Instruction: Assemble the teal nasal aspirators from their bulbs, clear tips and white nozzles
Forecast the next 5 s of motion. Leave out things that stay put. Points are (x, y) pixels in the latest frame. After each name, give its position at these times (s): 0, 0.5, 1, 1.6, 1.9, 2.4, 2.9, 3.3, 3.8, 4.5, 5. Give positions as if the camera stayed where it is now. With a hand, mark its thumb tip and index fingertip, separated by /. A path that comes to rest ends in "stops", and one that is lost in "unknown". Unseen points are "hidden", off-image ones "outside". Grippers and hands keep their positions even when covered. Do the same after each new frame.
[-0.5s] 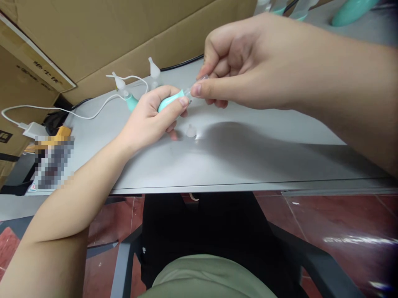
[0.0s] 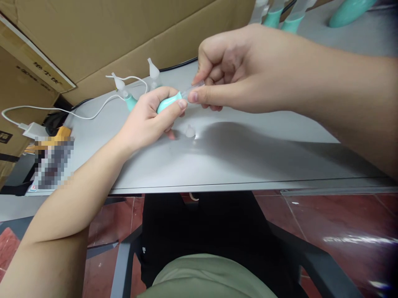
teal aspirator bulb: (169, 103) (162, 103) (162, 116) (152, 118) (156, 115) (162, 117) (165, 118) (163, 114) (174, 121) (198, 83) (196, 79)
clear aspirator tip: (190, 92) (187, 94) (177, 91) (178, 100) (179, 103) (180, 108) (181, 108) (178, 105) (179, 99) (201, 62) (199, 62)
white aspirator nozzle: (190, 131) (190, 131) (193, 127) (189, 89) (191, 96) (188, 103) (190, 103) (189, 99) (180, 84) (201, 45) (200, 45)
left hand: (194, 96)/(177, 111) (186, 102)/(177, 107) (174, 94)/(178, 102) (194, 94)/(179, 115) (192, 104)/(179, 119) (178, 113)/(178, 115) (180, 111)/(175, 121) (182, 109)/(173, 115) (192, 91)/(184, 94) (137, 67)/(143, 64) (118, 79)/(117, 62)
right hand: (191, 100)/(201, 88) (181, 104)/(182, 92) (194, 128)/(195, 130) (182, 95)/(187, 87) (183, 99)/(191, 96) (187, 103)/(193, 104) (187, 103)/(201, 103) (185, 103)/(184, 100) (178, 120)/(179, 109) (199, 91)/(200, 84) (203, 102)/(209, 80)

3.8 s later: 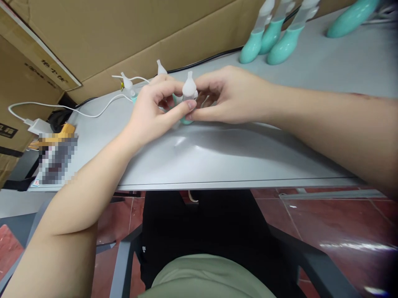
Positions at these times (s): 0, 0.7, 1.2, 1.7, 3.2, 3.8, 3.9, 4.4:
teal aspirator bulb: (186, 118) (204, 85) (201, 82) stops
clear aspirator tip: (189, 99) (207, 65) stops
white aspirator nozzle: (190, 85) (208, 50) stops
teal aspirator bulb: (138, 101) (138, 101) (138, 101) (138, 106) (139, 117) (138, 117) (138, 117) (138, 120)
clear aspirator tip: (132, 93) (132, 93) (132, 93) (134, 95) (150, 113) (147, 113) (148, 113) (146, 117)
white aspirator nozzle: (127, 82) hidden hidden (129, 85) (168, 100) (167, 100) (168, 100) (166, 103)
left hand: (198, 93)/(189, 95) (148, 68)/(151, 65) (126, 79)/(125, 63) (146, 109)/(141, 102) (163, 125)/(153, 124) (163, 132)/(154, 124) (163, 133)/(153, 124) (163, 138)/(152, 126)
right hand: (183, 120)/(184, 109) (203, 93)/(203, 86) (206, 104)/(212, 84) (218, 108)/(227, 92) (146, 111)/(156, 110) (143, 112)/(155, 109) stops

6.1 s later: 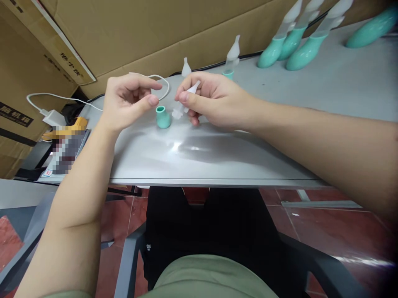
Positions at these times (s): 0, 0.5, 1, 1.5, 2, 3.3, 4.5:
clear aspirator tip: (179, 110) (172, 116) (171, 120) (159, 121) (156, 130) (163, 124) (169, 123)
white aspirator nozzle: (192, 91) (181, 101) (178, 106) (174, 133) (170, 156) stops
left hand: (165, 105)/(162, 93) (187, 128)/(170, 119) (179, 137)/(171, 127) (168, 137)/(157, 129) (159, 139)/(156, 137) (171, 141)/(164, 127) (182, 135)/(164, 124)
right hand: (166, 101)/(180, 100) (156, 115)/(173, 105) (158, 115)/(177, 114) (159, 127)/(179, 123) (165, 155)/(166, 159) (166, 126)/(174, 126) (166, 118)/(177, 123)

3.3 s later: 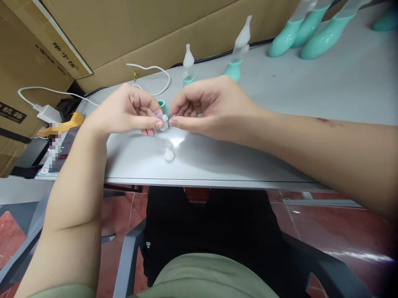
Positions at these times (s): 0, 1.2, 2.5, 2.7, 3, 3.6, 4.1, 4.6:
clear aspirator tip: (162, 120) (167, 120) (164, 123) (162, 123) (158, 123) (159, 128) stops
white aspirator nozzle: (169, 155) (169, 155) (169, 155) (169, 155) (169, 155) (169, 155) (169, 155) (165, 114)
small clear valve cap: hidden (171, 113) (169, 119) (172, 112) (175, 124) (172, 135) stops
left hand: (170, 139)/(162, 124) (181, 133)/(162, 120) (176, 136)/(158, 123) (174, 138)/(158, 125) (167, 139)/(158, 128) (167, 139)/(158, 125) (167, 163)/(169, 148) (172, 124)/(150, 120)
right hand: (164, 122)/(174, 123) (165, 113)/(176, 119) (153, 123)/(175, 124) (158, 120)/(177, 118) (175, 128)/(177, 121) (187, 129)/(174, 128) (180, 130)/(175, 133) (161, 116)/(170, 118)

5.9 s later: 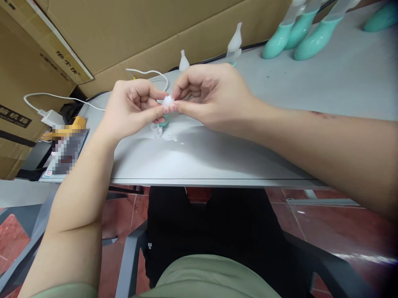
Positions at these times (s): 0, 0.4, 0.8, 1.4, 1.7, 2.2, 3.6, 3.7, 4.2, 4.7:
white aspirator nozzle: (168, 102) (168, 94) (168, 94) (169, 100) (169, 103) (167, 108) (157, 148) stops
teal aspirator bulb: (182, 88) (182, 88) (182, 88) (182, 88) (182, 88) (182, 88) (182, 88) (182, 88) (182, 88) (200, 85)
clear aspirator tip: (184, 76) (184, 76) (184, 76) (184, 76) (184, 76) (184, 76) (184, 76) (184, 76) (187, 76) (217, 61)
white aspirator nozzle: (184, 62) (184, 62) (184, 62) (184, 62) (184, 62) (184, 62) (184, 62) (184, 62) (187, 61) (241, 33)
left hand: (182, 113)/(162, 103) (180, 100)/(161, 96) (182, 100)/(165, 94) (185, 107)/(170, 99) (185, 115)/(169, 103) (180, 122)/(168, 106) (155, 153)/(159, 135) (153, 147)/(157, 118) (167, 94)/(155, 101) (209, 85)/(196, 89)
right hand: (158, 111)/(174, 104) (154, 91)/(169, 103) (154, 97)/(171, 101) (154, 112)/(177, 100) (154, 119)/(177, 101) (156, 121)/(178, 107) (171, 135)/(179, 136) (173, 105)/(187, 103) (181, 76)/(191, 76) (217, 53)/(220, 48)

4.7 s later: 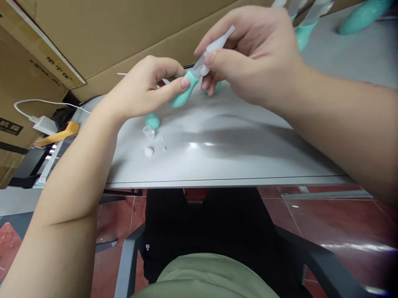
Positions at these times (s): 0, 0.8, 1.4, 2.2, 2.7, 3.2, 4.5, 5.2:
teal aspirator bulb: (183, 92) (184, 91) (187, 89) (178, 92) (185, 96) (187, 103) hidden hidden
clear aspirator tip: (200, 68) (199, 84) (202, 85) (217, 64) (212, 75) (206, 89) (197, 104) (196, 109)
white aspirator nozzle: (218, 44) (220, 66) (226, 68) (234, 57) (233, 61) (231, 64) (207, 85) (198, 99)
left hand: (194, 91)/(183, 94) (191, 98)/(189, 105) (190, 98)/(190, 101) (200, 103)/(189, 92) (180, 103)/(183, 90) (177, 112)/(189, 95) (200, 112)/(194, 107) (208, 120)/(195, 115)
right hand: (199, 60)/(201, 56) (185, 88)/(197, 80) (183, 80)/(205, 78) (203, 45)/(221, 54) (193, 69)/(220, 68) (187, 81)/(206, 78) (179, 100)/(207, 88) (184, 94)/(212, 88)

